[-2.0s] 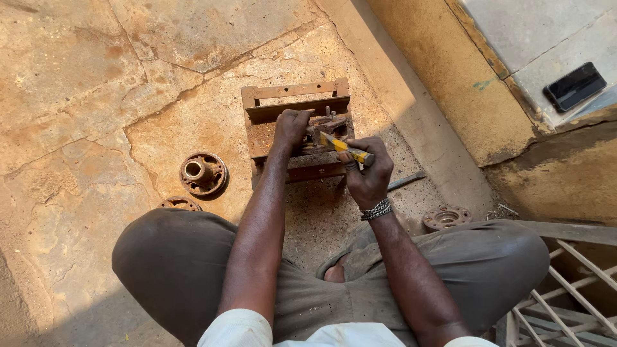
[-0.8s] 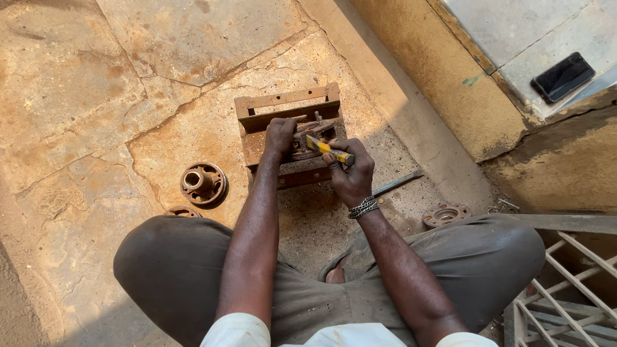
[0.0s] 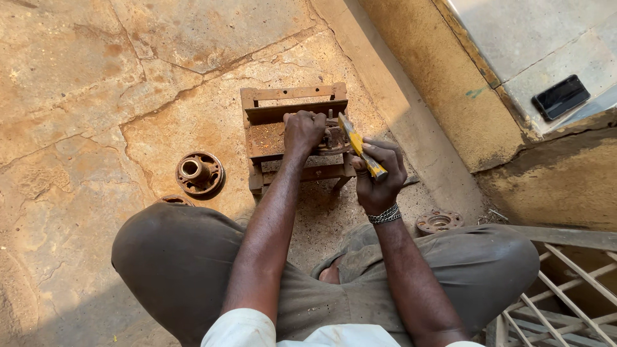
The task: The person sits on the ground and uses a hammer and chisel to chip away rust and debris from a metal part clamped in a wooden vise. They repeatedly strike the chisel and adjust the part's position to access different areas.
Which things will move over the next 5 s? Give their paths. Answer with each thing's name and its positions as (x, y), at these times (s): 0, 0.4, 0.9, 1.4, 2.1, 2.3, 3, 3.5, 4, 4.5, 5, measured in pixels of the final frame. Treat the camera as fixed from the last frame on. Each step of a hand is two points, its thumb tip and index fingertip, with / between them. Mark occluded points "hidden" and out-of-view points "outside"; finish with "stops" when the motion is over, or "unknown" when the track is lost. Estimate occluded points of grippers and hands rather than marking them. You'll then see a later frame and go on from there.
yellow chisel: (361, 147) (351, 152) (378, 148) (351, 152) (357, 151) (386, 141) (382, 143) (357, 144) (379, 146) (362, 154) (348, 154)
left hand: (316, 114)/(316, 127) (319, 114)/(317, 131) (318, 112)/(317, 128) (322, 114)/(317, 125) (329, 112)/(322, 123) (332, 120)/(325, 125) (325, 110)/(315, 120) (325, 114)/(315, 121) (325, 117)/(315, 124) stops
right hand: (349, 157)/(362, 148) (347, 156)/(357, 154) (366, 152)/(377, 145) (347, 154)/(357, 151) (353, 154)/(361, 148) (385, 141)/(392, 138) (376, 158)/(386, 149) (355, 145)/(365, 140) (373, 149)/(381, 144) (354, 155)/(364, 148) (340, 163)/(347, 153)

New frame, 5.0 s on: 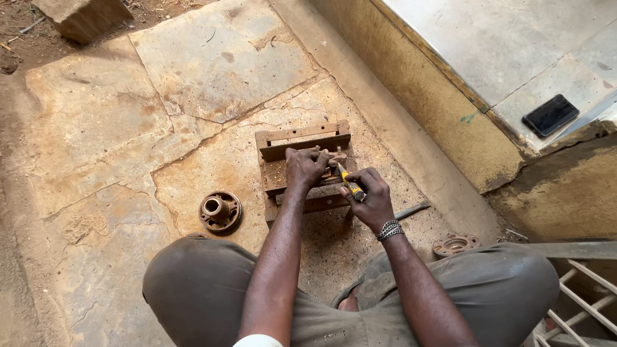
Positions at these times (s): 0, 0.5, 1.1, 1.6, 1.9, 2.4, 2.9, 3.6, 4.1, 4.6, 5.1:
yellow chisel: (349, 180) (455, 135) (364, 175) (363, 168) (371, 167) (348, 173) (364, 166) (369, 169) (351, 179) (351, 176) (360, 168)
right hand: (342, 189)/(348, 179) (438, 172)/(461, 143) (364, 171)/(362, 168) (360, 176)/(359, 168) (366, 169)/(364, 165) (355, 177)/(352, 175) (364, 172)/(365, 170) (375, 175)/(374, 174) (355, 175)/(356, 181) (353, 177)/(356, 182) (362, 175)/(363, 175)

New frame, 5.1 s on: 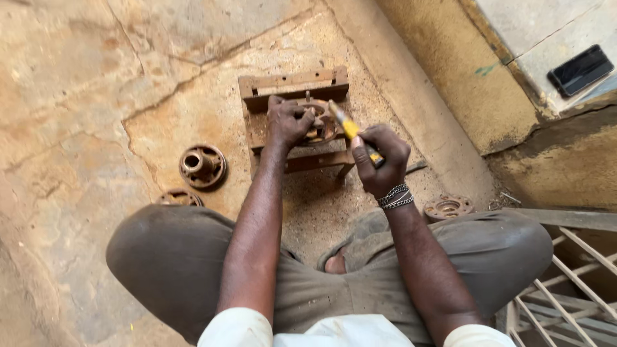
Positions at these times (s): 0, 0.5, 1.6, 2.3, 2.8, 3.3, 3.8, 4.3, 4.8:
yellow chisel: (355, 133) (358, 143) (339, 138) (340, 137) (364, 129) (340, 134) (362, 131) (343, 140) (363, 135)
right hand: (357, 141)/(358, 141) (362, 140)/(363, 142) (346, 143)/(349, 144) (345, 142)/(349, 143) (363, 137)/(366, 137) (344, 135)/(347, 139) (360, 138)/(363, 139) (346, 140)/(348, 143) (371, 143)/(374, 142)

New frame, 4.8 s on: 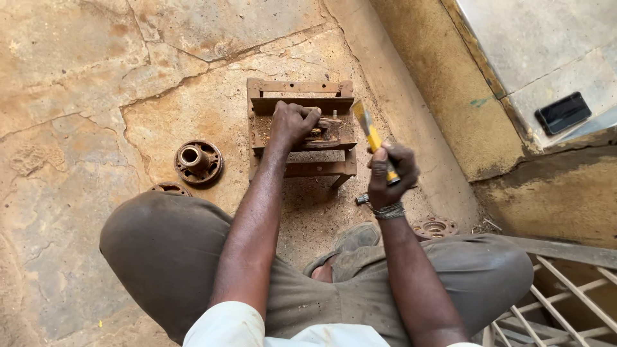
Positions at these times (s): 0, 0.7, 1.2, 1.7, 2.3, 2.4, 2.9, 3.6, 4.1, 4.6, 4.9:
yellow chisel: (375, 142) (369, 143) (357, 148) (368, 145) (373, 138) (352, 143) (356, 143) (370, 138) (330, 148) (353, 137) (351, 139)
left hand: (320, 112)/(310, 120) (317, 112)/(308, 122) (322, 111)/(313, 115) (324, 114)/(312, 118) (319, 113)/(310, 119) (320, 113)/(311, 116) (319, 114)/(308, 116) (302, 109)/(302, 95) (295, 108)/(301, 102) stops
right hand: (382, 151)/(384, 150) (375, 151)/(375, 152) (361, 141)/(363, 147) (376, 149)/(377, 149) (371, 140)/(373, 141) (354, 145)/(357, 148) (355, 139)/(358, 145) (375, 129)/(373, 137) (336, 146)/(338, 150) (353, 146)/(352, 146) (349, 146)/(349, 145)

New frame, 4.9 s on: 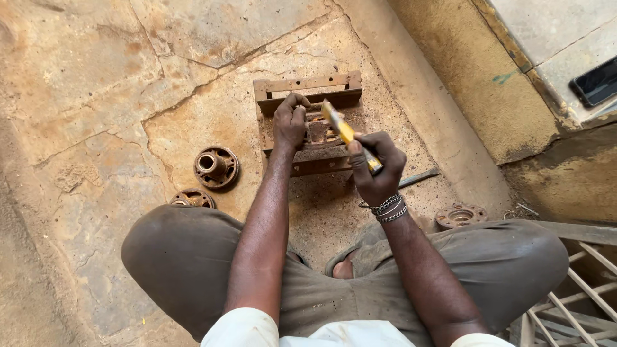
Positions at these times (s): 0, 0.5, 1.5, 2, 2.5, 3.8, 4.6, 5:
yellow chisel: (351, 138) (332, 151) (336, 148) (368, 133) (337, 149) (335, 151) (337, 147) (341, 141)
right hand: (349, 146)/(350, 144) (338, 151)/(343, 155) (342, 145)/(344, 149) (370, 139)/(368, 138) (344, 148)/(346, 147) (334, 151)/(335, 150) (327, 149)/(333, 138) (338, 139)/(343, 131)

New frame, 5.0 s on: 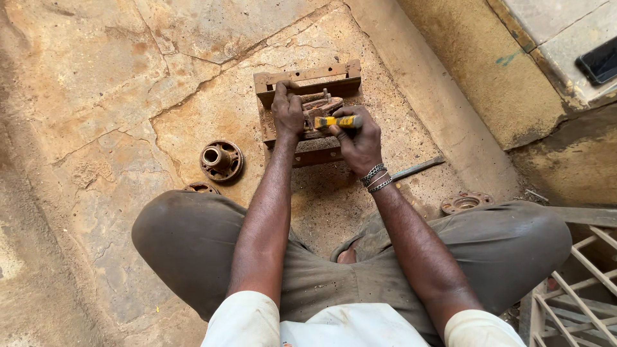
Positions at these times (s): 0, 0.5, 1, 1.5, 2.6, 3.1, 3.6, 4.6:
yellow chisel: (336, 121) (358, 102) (353, 110) (350, 110) (355, 113) (348, 129) (344, 135) (368, 116)
left hand: (294, 97)/(294, 88) (296, 95)/(297, 88) (297, 96)/(300, 91) (297, 95)/(302, 93) (301, 94)/(304, 94) (307, 93)/(311, 94) (314, 92)/(316, 96) (317, 95)/(318, 102)
right hand: (333, 120)/(338, 111) (352, 103)/(357, 96) (350, 105)/(353, 101) (344, 108)/(348, 101) (350, 109)/(354, 108) (346, 120)/(353, 126) (336, 130)/(342, 132) (372, 123)/(372, 117)

